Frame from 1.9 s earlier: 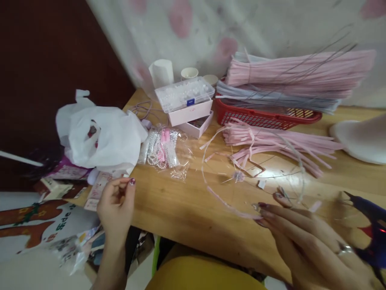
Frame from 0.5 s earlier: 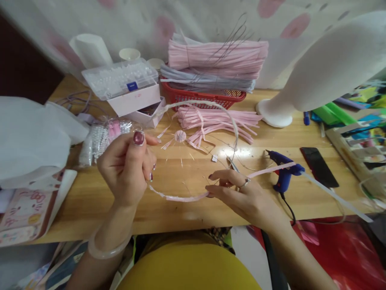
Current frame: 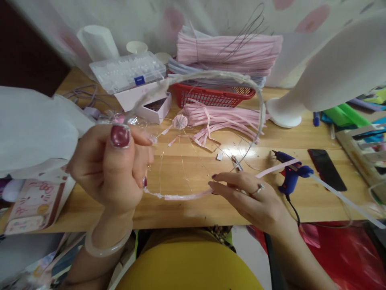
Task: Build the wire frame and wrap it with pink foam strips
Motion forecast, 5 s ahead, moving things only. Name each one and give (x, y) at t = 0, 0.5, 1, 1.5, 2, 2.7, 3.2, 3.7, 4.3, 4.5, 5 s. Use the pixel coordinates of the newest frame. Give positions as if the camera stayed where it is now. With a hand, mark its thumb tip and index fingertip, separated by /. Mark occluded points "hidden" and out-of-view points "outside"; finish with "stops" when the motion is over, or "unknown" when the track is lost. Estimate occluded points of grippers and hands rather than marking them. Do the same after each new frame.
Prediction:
round wire dome frame: (196, 135) (181, 128) (179, 124) (181, 127) (186, 128) (187, 128) (189, 131) (236, 143) (319, 136) (314, 131) (266, 118)
long pink foam strip: (262, 173) (213, 170) (246, 158) (248, 149) (237, 152) (257, 150) (247, 148) (305, 157) outside outside (324, 169)
small white square piece: (220, 156) (220, 156) (220, 156) (220, 156) (220, 156) (220, 156) (220, 156) (220, 156) (221, 157) (219, 159) (195, 155)
left hand: (129, 121)/(144, 145) (116, 117)/(138, 143) (114, 99)/(134, 137) (123, 104)/(137, 136) (129, 103)/(144, 129) (131, 108)/(147, 128) (133, 114)/(147, 128) (195, 105)/(203, 124) (220, 156)/(222, 157) (216, 161)/(216, 163) (189, 157)/(191, 156)
right hand: (227, 192)/(209, 187) (218, 207)/(212, 195) (215, 176)/(214, 181) (208, 174)/(211, 182) (215, 173)/(214, 179) (210, 178)/(213, 191) (221, 170)/(220, 191) (271, 175)/(260, 185) (344, 184)/(321, 193) (336, 184)/(314, 192) (277, 170)/(263, 178)

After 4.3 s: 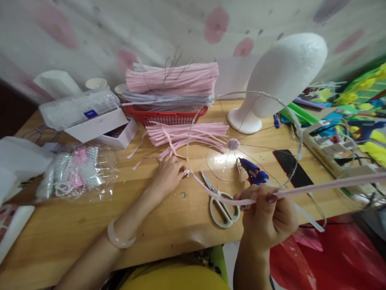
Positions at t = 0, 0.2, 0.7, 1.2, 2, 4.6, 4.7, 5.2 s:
round wire dome frame: (242, 147) (237, 143) (193, 137) (170, 141) (165, 156) (164, 160) (164, 160) (170, 151)
long pink foam strip: (302, 190) (298, 190) (234, 182) (208, 192) (208, 173) (212, 149) (212, 149) (215, 176)
small white square piece: (186, 172) (184, 176) (129, 182) (130, 191) (147, 201) (105, 184) (87, 185) (125, 200)
left hand: (185, 172)/(187, 172) (181, 178)/(180, 180) (130, 185)/(128, 183) (133, 193)/(133, 195) (147, 201)/(149, 200) (110, 177)/(112, 168) (95, 178)/(102, 177) (88, 196)/(95, 197)
right hand: (266, 191)/(252, 203) (258, 193)/(246, 204) (205, 187)/(198, 196) (179, 192)/(174, 204) (177, 184)/(175, 201) (174, 185)/(173, 194) (174, 184)/(173, 194) (180, 182)/(176, 199)

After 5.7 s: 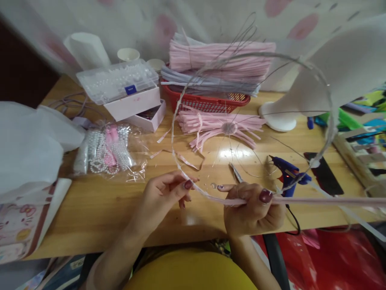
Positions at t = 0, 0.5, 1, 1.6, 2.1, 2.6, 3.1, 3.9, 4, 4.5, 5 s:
round wire dome frame: (249, 129) (233, 115) (193, 120) (209, 115) (257, 119) (257, 125) (262, 152) (267, 174) (268, 187) (261, 198) (255, 196)
long pink foam strip: (302, 201) (295, 166) (245, 163) (244, 164) (268, 175) (278, 181) (277, 183) (282, 178) (283, 179) (273, 177) (263, 177)
left hand: (197, 182)/(195, 189) (189, 165)/(185, 171) (176, 163)/(167, 170) (181, 169)/(175, 171) (185, 164)/(182, 164) (194, 166)/(185, 164) (189, 169)/(184, 165) (186, 170)/(184, 168) (186, 170)/(188, 169) (184, 171)/(182, 173) (186, 171)/(179, 174)
right hand: (262, 190)/(246, 203) (246, 174)/(233, 179) (213, 172)/(213, 163) (207, 174)/(204, 182) (210, 172)/(208, 179) (209, 172)/(207, 179) (208, 169)/(206, 175) (209, 167)/(205, 174) (210, 166)/(204, 176) (209, 172)/(207, 174) (214, 173)/(209, 170)

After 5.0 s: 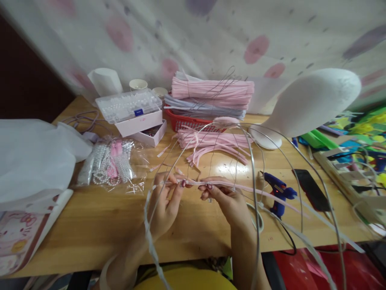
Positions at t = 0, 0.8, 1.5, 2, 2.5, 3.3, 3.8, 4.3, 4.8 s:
round wire dome frame: (241, 205) (232, 222) (237, 223) (245, 220) (245, 215) (258, 213) (265, 211) (259, 211) (189, 147)
long pink foam strip: (247, 188) (250, 201) (252, 193) (254, 192) (249, 189) (265, 188) (266, 188) (263, 187) (265, 193)
left hand: (182, 183)/(176, 185) (180, 180)/(176, 181) (188, 183)/(186, 179) (192, 189)/(191, 187) (189, 195)/(190, 196) (152, 188)/(156, 195) (151, 185)/(142, 194) (160, 188)/(159, 163) (188, 178)/(187, 174)
right hand: (207, 185)/(203, 183) (201, 184)/(202, 183) (201, 182)/(201, 182) (200, 187)/(202, 188) (200, 190)/(201, 190) (211, 182)/(213, 184) (213, 183)/(214, 184) (209, 183)/(210, 185) (205, 184)/(207, 182)

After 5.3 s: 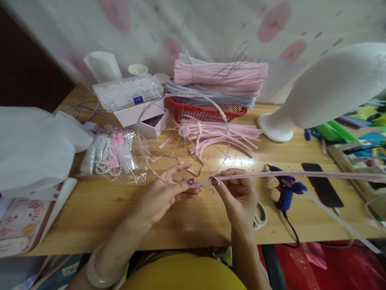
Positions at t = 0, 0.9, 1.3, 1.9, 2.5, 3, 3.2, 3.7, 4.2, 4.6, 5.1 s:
round wire dome frame: (184, 140) (180, 146) (173, 142) (195, 163) (186, 168) (184, 159) (187, 159) (191, 180) (197, 199) (193, 210) (191, 210)
long pink foam strip: (277, 174) (278, 164) (239, 126) (188, 131) (145, 138) (144, 140) (147, 140) (166, 161) (184, 168) (186, 173) (179, 165)
left hand: (195, 181)/(188, 166) (198, 187)/(195, 174) (198, 179)/(192, 166) (194, 168)/(191, 163) (196, 163)/(194, 167) (187, 155)/(182, 159) (188, 155)/(183, 160) (193, 166)/(190, 173) (181, 181)/(185, 173) (182, 172)/(185, 176) (180, 163)/(179, 169)
right hand: (213, 179)/(222, 177) (227, 177)/(247, 177) (200, 180)/(202, 180) (208, 181)/(209, 191) (200, 183)/(199, 190) (258, 163)/(246, 186) (249, 163)/(249, 165) (211, 179)/(207, 176) (217, 176)/(208, 177) (205, 181)/(199, 174) unknown

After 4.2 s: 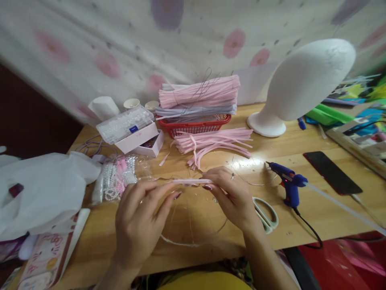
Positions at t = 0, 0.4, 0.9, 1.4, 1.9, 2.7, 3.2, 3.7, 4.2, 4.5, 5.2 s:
round wire dome frame: (190, 209) (189, 220) (188, 221) (189, 202) (193, 202) (197, 210) (196, 208) (195, 212) (198, 222) (199, 216) (186, 214)
long pink foam strip: (175, 182) (178, 186) (172, 180) (172, 187) (180, 204) (199, 195) (202, 197) (196, 189) (188, 180) (183, 187) (176, 181)
left hand: (174, 195)/(176, 187) (174, 186)/(178, 190) (173, 178)/(173, 184) (167, 186)/(169, 189) (193, 202)/(191, 197) (194, 194)/(197, 198) (195, 194)/(198, 198) (191, 185)/(195, 189) (184, 179)/(184, 187) (184, 186)/(185, 187) (172, 184)/(176, 187)
right hand: (207, 184)/(199, 186) (198, 191)/(190, 185) unknown

